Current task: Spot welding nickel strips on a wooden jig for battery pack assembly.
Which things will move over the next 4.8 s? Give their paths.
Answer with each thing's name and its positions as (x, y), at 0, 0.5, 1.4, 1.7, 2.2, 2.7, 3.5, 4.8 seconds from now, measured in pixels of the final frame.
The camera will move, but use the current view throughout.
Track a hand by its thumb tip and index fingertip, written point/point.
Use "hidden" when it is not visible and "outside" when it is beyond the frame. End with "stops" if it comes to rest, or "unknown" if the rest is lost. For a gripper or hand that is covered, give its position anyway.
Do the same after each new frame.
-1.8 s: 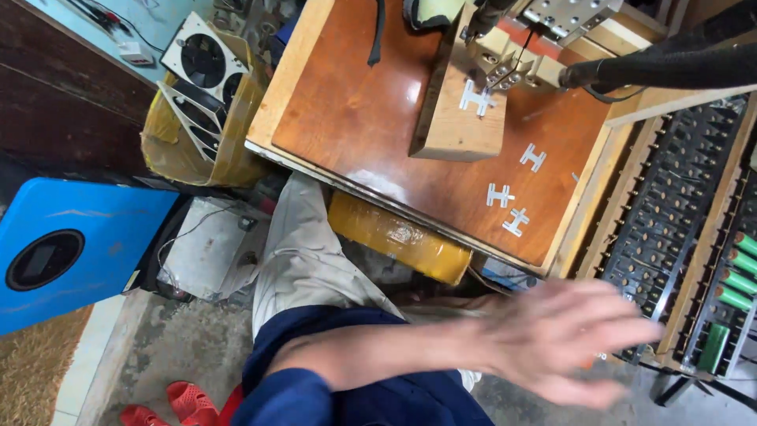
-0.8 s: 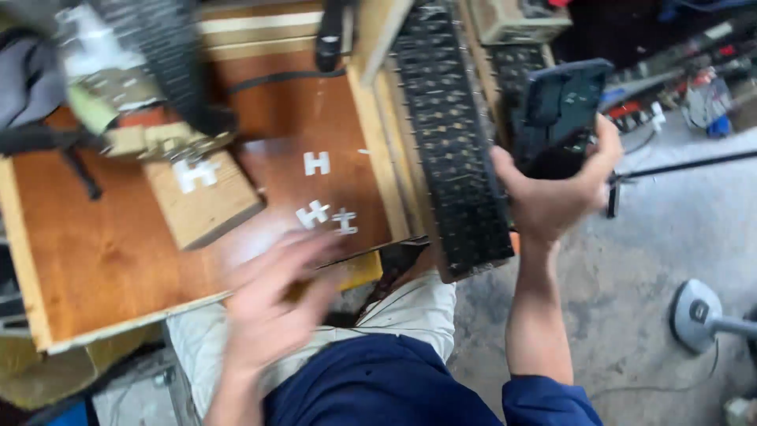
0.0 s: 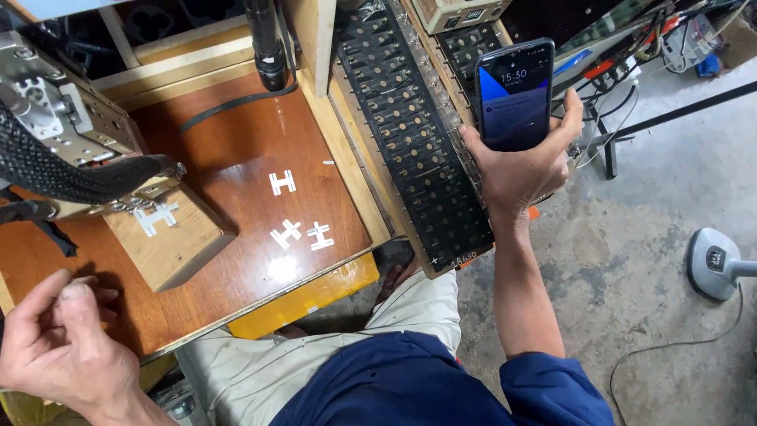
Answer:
black smartphone: (516, 97) (504, 102) (491, 140) stops
wooden block jig: (166, 232) (166, 232) (166, 232) (166, 232) (164, 236) (168, 239) (145, 241) (127, 240)
left hand: (77, 284)/(67, 272) (88, 277)/(76, 262) (134, 290)/(38, 246) (191, 282)/(66, 221) (193, 279)/(118, 228) (196, 272)/(136, 239) (188, 273)/(134, 253) (170, 276)/(123, 249)
right hand: (466, 119)/(574, 99) (461, 129)/(553, 95) unknown

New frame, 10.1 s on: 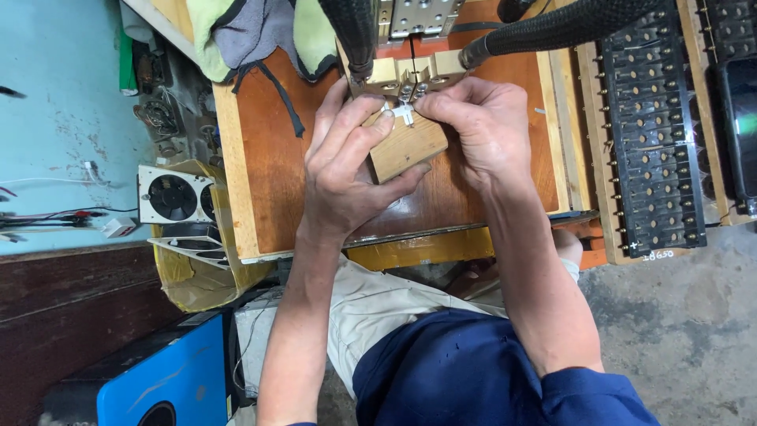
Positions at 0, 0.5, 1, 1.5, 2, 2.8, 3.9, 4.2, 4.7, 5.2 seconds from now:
H-shaped nickel strip: (401, 114) (403, 113) (403, 116) (406, 116) (406, 116) (410, 117) (402, 137) (407, 129) stops
left hand: (427, 160)/(391, 119) (429, 153)/(407, 111) (424, 170)/(401, 120) (427, 167)/(405, 123) (397, 127)/(400, 113) (398, 127)/(402, 116) (385, 137)/(388, 121) (381, 120)/(377, 107) (402, 139)/(392, 124) (404, 139)/(392, 108)
right hand: (418, 102)/(440, 110) (418, 101)/(436, 108) (416, 105)/(430, 115) (418, 101)/(428, 110) (413, 100)/(421, 101) (428, 103)/(429, 106) (397, 194)/(420, 168) (406, 194)/(426, 155) (413, 125)/(427, 114) (429, 132)/(436, 120)

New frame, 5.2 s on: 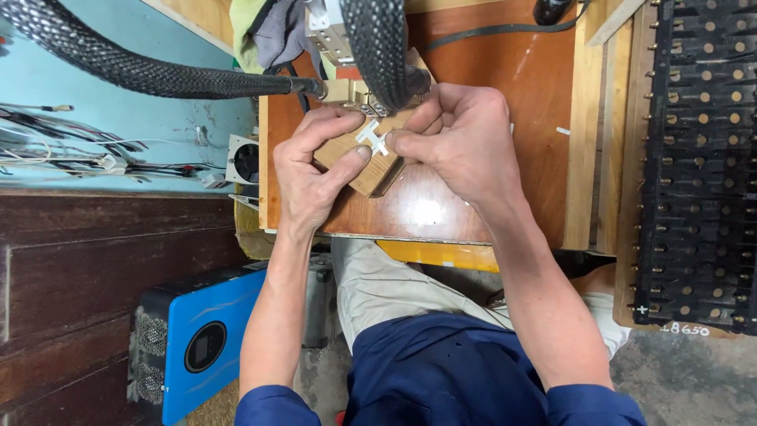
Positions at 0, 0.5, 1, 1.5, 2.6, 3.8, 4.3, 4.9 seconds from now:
right hand: (396, 145)/(406, 133) (389, 154)/(413, 131) (390, 149)/(417, 132) (389, 150)/(414, 136) (393, 160)/(418, 140) (390, 160)/(413, 133) (384, 156)/(408, 138) (384, 151)/(408, 144)

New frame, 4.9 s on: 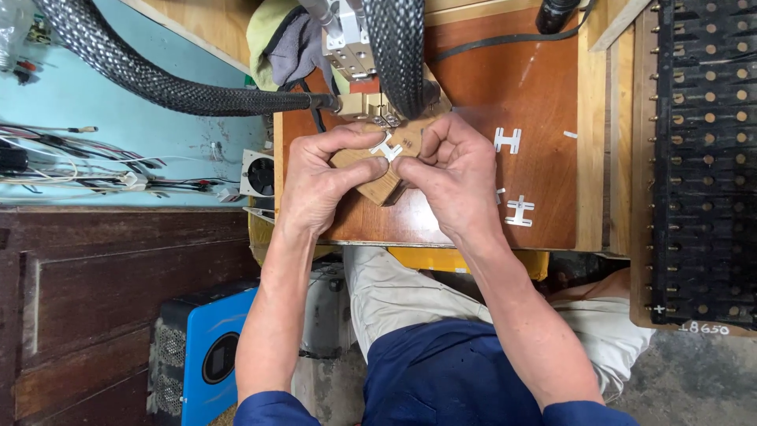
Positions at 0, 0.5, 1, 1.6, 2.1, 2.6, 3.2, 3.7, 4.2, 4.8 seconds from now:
left hand: (389, 168)/(378, 134) (394, 157)/(381, 133) (393, 157)/(381, 132) (394, 158)/(382, 131) (394, 156)/(382, 130) (396, 157)/(382, 132) (384, 158)/(382, 133) (382, 163)/(371, 122) (386, 170)/(362, 122) (388, 173)/(354, 121)
right hand: (396, 159)/(419, 152) (406, 153)/(421, 149) (401, 151)/(416, 166) (400, 153)/(420, 171) (398, 153)/(413, 170) (416, 164)/(411, 160) (416, 159)/(414, 150) (418, 158)/(414, 141) (411, 155)/(416, 137) (406, 156)/(414, 138)

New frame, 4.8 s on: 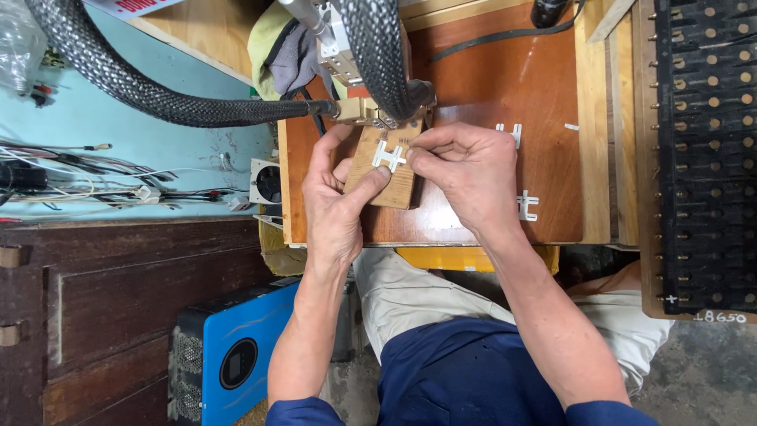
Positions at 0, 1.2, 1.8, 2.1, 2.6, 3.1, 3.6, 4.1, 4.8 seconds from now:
wooden block jig: (388, 147) (392, 155) (382, 155) (373, 152) (369, 143) (374, 145) (381, 138) stops
H-shaped nickel strip: (389, 155) (392, 152) (388, 148) (373, 149) (358, 149) (352, 145) (346, 138) stops
left hand: (388, 173)/(352, 124) (404, 198)/(356, 150) (377, 162)/(372, 138) (363, 162)/(364, 145) (355, 163)/(347, 140) (354, 159)/(341, 138) (346, 152)/(336, 133) stops
right hand: (405, 155)/(412, 137) (417, 138)/(418, 118) (411, 169)/(418, 135) (416, 158)/(421, 140) (419, 149)/(422, 140) (434, 149)/(437, 137) (444, 152)/(446, 138) (456, 159)/(452, 148) (449, 153)/(456, 144)

